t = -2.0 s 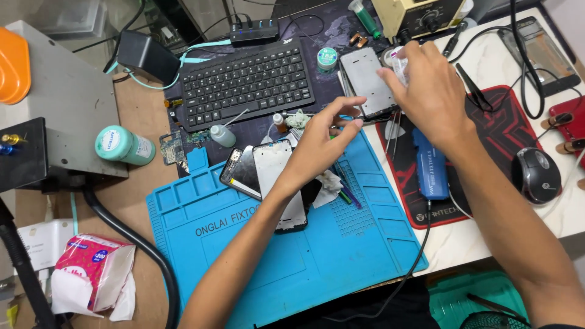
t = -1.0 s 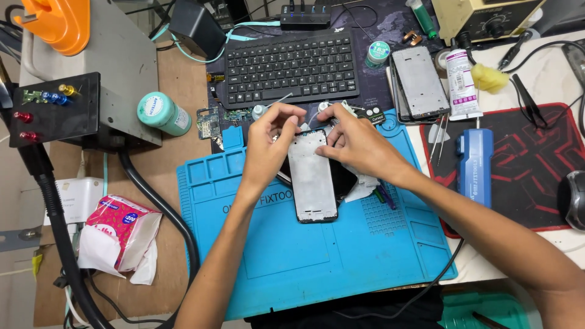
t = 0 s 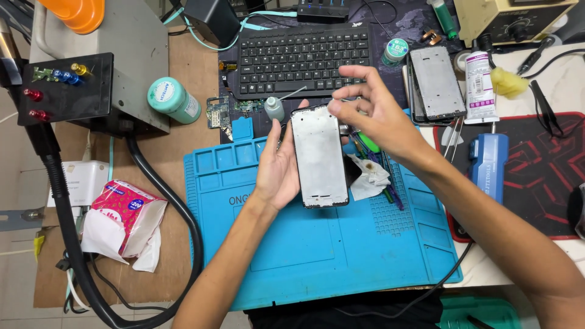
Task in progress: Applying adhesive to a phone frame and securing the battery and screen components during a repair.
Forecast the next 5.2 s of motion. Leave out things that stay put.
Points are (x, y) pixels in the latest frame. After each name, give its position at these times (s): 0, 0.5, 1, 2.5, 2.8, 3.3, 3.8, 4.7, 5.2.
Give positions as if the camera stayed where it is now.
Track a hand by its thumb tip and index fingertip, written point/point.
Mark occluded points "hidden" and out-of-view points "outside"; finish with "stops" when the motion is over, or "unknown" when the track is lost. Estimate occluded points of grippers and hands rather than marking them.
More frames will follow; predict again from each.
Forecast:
silver phone mid-frame: (319, 156) (312, 153) (274, 137) (307, 85) (294, 80) (292, 77) (299, 80) (320, 90) (322, 87)
black phone screen panel: (351, 170) (351, 170) (321, 156) (368, 87) (353, 100) (348, 105) (351, 100) (352, 82) (342, 79)
left hand: (276, 118)/(309, 99) (270, 118)/(306, 102) (237, 111)/(277, 101) (292, 74)/(312, 62) (282, 70)/(299, 44) (279, 69)/(298, 40) (290, 75)/(303, 43) (322, 91)/(318, 50) (323, 91)/(320, 49)
right hand: (331, 109)/(344, 69) (425, 84)/(364, 107) (318, 167)/(329, 132) (368, 106)/(358, 62) (358, 142)/(352, 85) (357, 150)/(350, 93) (357, 140)/(353, 85) (347, 114)/(354, 62) (340, 125)/(346, 66)

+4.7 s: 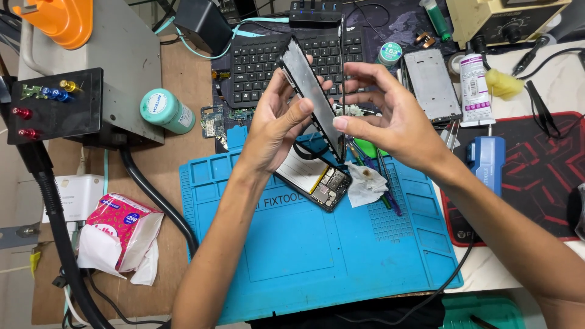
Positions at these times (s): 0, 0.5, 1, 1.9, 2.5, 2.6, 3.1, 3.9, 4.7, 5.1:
silver phone mid-frame: (312, 98) (313, 95) (313, 93) (315, 103) (333, 123) (338, 126) (338, 152) (349, 137) (309, 101) (318, 106)
black phone screen panel: (344, 90) (333, 87) (327, 89) (325, 99) (336, 123) (346, 128) hidden hidden hidden hidden
left hand: (313, 102)/(307, 58) (313, 101)/(309, 58) (320, 107)/(318, 73) (322, 108)/(322, 81) (334, 111)/(324, 85) (350, 123)/(333, 92) (333, 125)/(337, 113) (345, 157)/(346, 142) (321, 139)/(315, 116) (325, 143)/(323, 133)
right hand: (339, 124)/(344, 70) (332, 135)/(335, 75) (330, 138)/(330, 78) (324, 143)/(323, 81) (330, 139)/(329, 93) (346, 112)/(345, 92) (356, 106)/(354, 103) (360, 97)/(360, 76) (334, 134)/(334, 125) (330, 134)/(331, 126)

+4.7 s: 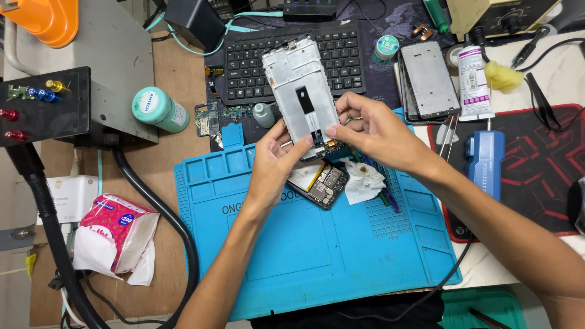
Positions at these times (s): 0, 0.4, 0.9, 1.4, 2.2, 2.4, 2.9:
silver phone mid-frame: (303, 98) (313, 102) (316, 100) hidden hidden hidden hidden
black phone screen panel: hidden hidden hidden (310, 167) (322, 184) (329, 192) (328, 168)
left hand: (317, 137)/(310, 112) (321, 140)/(318, 130) (316, 141)/(312, 135) (291, 142)/(292, 137) (300, 158)/(315, 164) (316, 167)/(324, 170) (316, 152)/(317, 137)
right hand: (330, 131)/(330, 121) (325, 132)/(327, 123) (324, 129)/(329, 117) (331, 161)/(318, 158) (353, 102)/(332, 99) (340, 125)/(320, 125) (371, 80)/(327, 98)

